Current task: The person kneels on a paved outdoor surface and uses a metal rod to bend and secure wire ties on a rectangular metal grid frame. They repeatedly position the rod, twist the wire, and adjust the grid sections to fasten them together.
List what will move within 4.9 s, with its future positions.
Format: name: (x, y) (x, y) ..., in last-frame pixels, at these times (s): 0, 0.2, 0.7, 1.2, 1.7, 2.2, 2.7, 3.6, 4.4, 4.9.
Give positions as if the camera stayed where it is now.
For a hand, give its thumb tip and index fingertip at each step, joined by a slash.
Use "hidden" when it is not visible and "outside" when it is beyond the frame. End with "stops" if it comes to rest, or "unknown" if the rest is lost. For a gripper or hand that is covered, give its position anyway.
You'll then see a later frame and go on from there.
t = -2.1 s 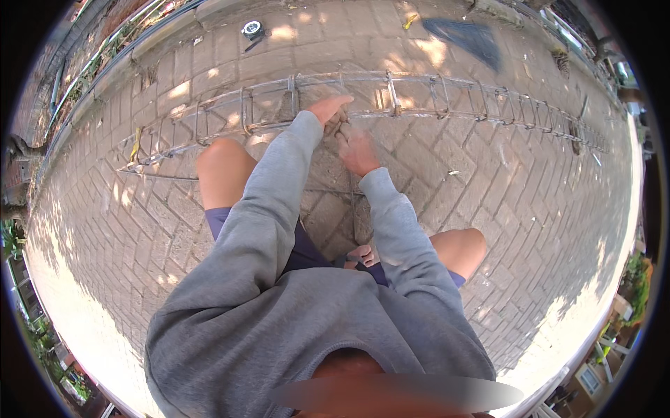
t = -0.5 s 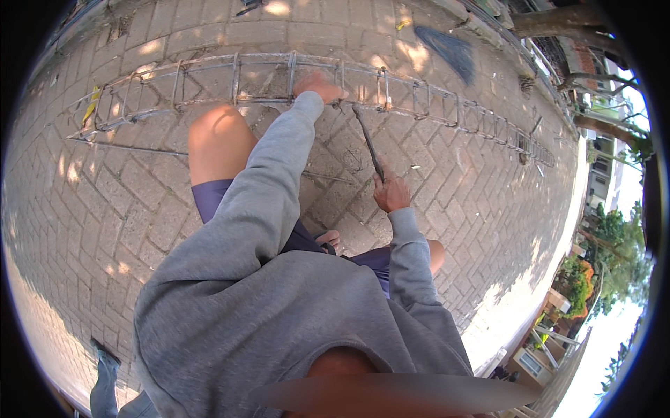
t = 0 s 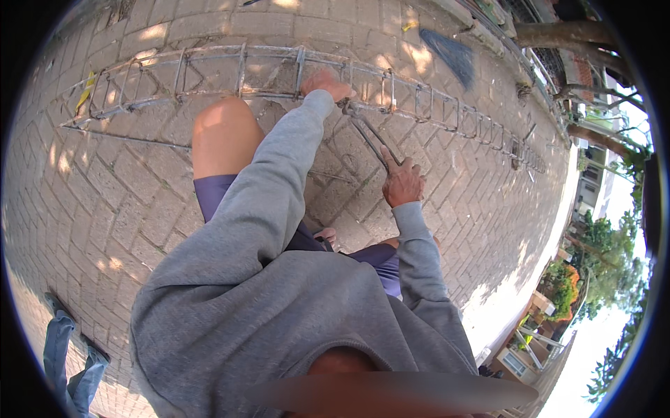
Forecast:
long-handled steel pincers: (372, 140) (369, 140) (373, 147) (390, 140) (387, 137) (366, 145) (353, 153) (347, 154) (349, 175) (401, 98)
left hand: (350, 94)/(326, 80) (350, 94)/(328, 81) (346, 90)/(334, 83) (348, 93)/(339, 87) (348, 92)/(332, 79) (375, 168)/(385, 165) (368, 197)/(379, 186) (363, 157)/(357, 166) (342, 123)/(340, 106) (312, 81)/(312, 82)
right hand: (391, 175)/(385, 150) (383, 177)/(387, 148) (394, 185)/(404, 180) (408, 154)/(421, 180) (403, 160)/(418, 167) (381, 188)/(390, 182) (345, 198)/(343, 201) (345, 197)/(337, 202) (351, 205)/(345, 210) (388, 124)/(404, 112)

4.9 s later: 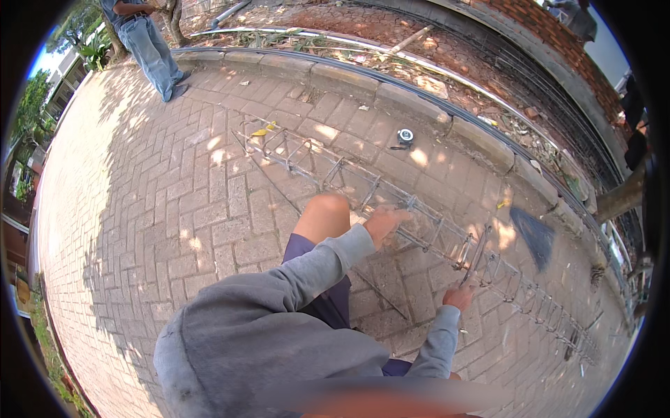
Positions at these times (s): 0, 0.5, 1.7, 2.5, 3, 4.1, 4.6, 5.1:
thin looped tie wire: hidden (528, 294) (411, 260) (420, 210) (414, 211) (416, 215) (409, 218) (415, 214)
left hand: (407, 213)/(408, 216) outside/(547, 334) (377, 270)/(385, 268) (414, 172)/(409, 167) (416, 192)/(409, 194) (416, 212)/(418, 204) (403, 217)/(405, 217) (405, 212)/(403, 213)
right hand: (456, 281)/(473, 274) (496, 261)/(508, 255) (411, 294)/(415, 277) (439, 252)/(438, 253) (415, 225)/(410, 225) (412, 219)/(408, 216) (415, 218)/(410, 218) (421, 221)/(421, 223)

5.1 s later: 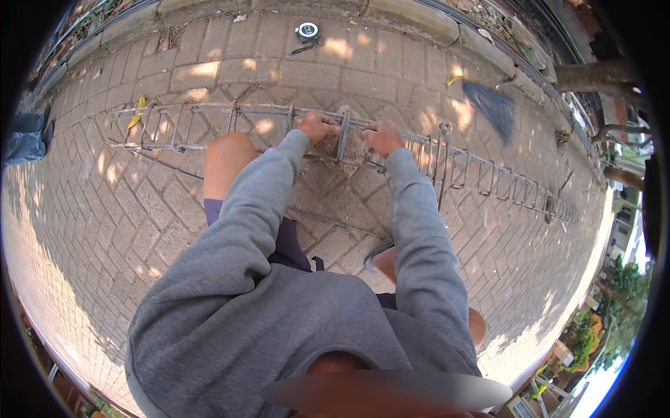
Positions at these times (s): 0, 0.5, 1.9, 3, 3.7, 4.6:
long-handled steel pincers: (441, 164) (441, 164) (436, 137) (397, 104) (384, 94) (393, 94)
left hand: (340, 128)/(337, 129) (338, 113)/(340, 107) (342, 121)/(344, 97) (339, 118)/(349, 111) stops
right hand: (363, 134)/(363, 133) (365, 118)/(364, 115) (419, 126)/(427, 126) (455, 101)/(421, 74) (433, 76)/(393, 56) (432, 61)/(418, 55)

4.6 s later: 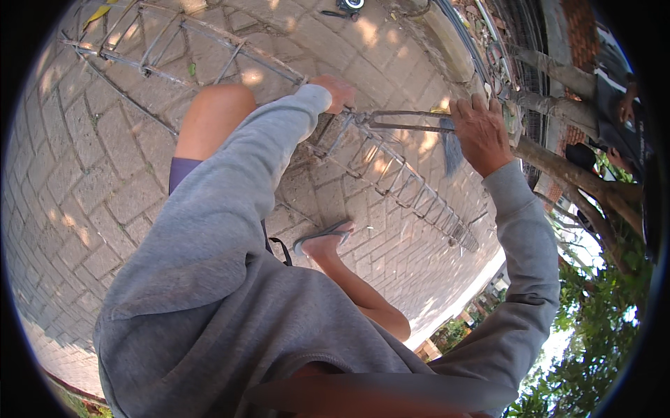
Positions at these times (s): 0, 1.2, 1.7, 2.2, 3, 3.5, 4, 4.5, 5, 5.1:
long-handled steel pincers: (410, 120) (413, 119) (420, 124) (416, 113) (384, 162) (389, 162) (394, 158) (387, 167) (399, 165) (404, 166)
left hand: (337, 103)/(342, 98) (336, 105)/(343, 98) (369, 135)/(391, 108) (420, 93)/(425, 95) (352, 106)/(363, 101) (404, 205)/(431, 183) (412, 186)/(419, 178) (409, 189)/(409, 185) (410, 182)/(411, 176) (416, 179)/(419, 170)
right hand: (465, 122)/(456, 107) (469, 141)/(446, 106) (464, 142)/(446, 110) (464, 121)/(433, 91) (406, 194)/(415, 201) (406, 195)/(407, 207) (420, 198)/(428, 194) (410, 202)/(413, 223) (419, 196)/(434, 193) (421, 191)/(434, 191)

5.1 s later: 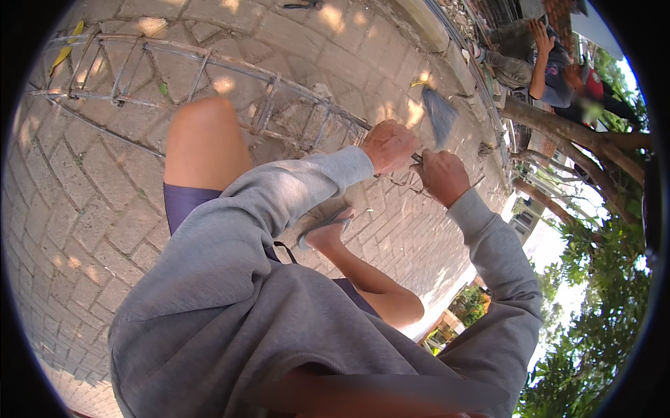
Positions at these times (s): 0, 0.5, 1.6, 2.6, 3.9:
long-handled steel pincers: (393, 146) (389, 140) (380, 142) (396, 117) (398, 123)
left hand: (406, 157)/(408, 148) (401, 154)/(405, 147) (388, 159)/(395, 150) (382, 130)/(407, 83) (398, 131)/(400, 118)
right hand: (413, 168)/(427, 166) (424, 165)/(431, 161) (412, 174)/(417, 174) (439, 126)/(432, 100) (431, 134)/(437, 123)

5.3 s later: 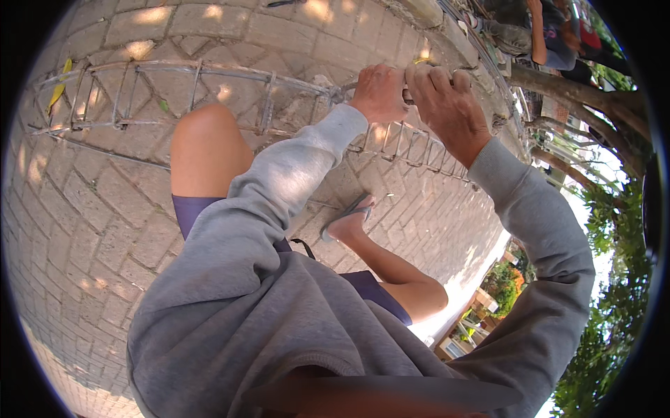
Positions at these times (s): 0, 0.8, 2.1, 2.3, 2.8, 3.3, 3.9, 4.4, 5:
long-handled steel pincers: (393, 94) (389, 147) (408, 150) stops
thin looped tie wire: hidden (391, 76) (392, 129) (390, 128) (404, 138) (385, 156) (344, 102) (331, 99) (335, 87)
left hand: (404, 105)/(406, 86) (377, 73)/(369, 52) (431, 151)/(430, 157) (420, 160)/(417, 164) (442, 189)/(434, 180) (402, 174)/(405, 168) (363, 67)/(344, 56) (329, 86)/(321, 82) (367, 79)/(358, 60)
right hand: (425, 99)/(433, 91) (404, 180)/(394, 198) (440, 153)/(431, 146) (438, 167)/(435, 160) (449, 166)/(453, 159) (427, 181)/(424, 176) (380, 161)/(373, 155) (360, 121)/(354, 116) (350, 108)/(345, 107)

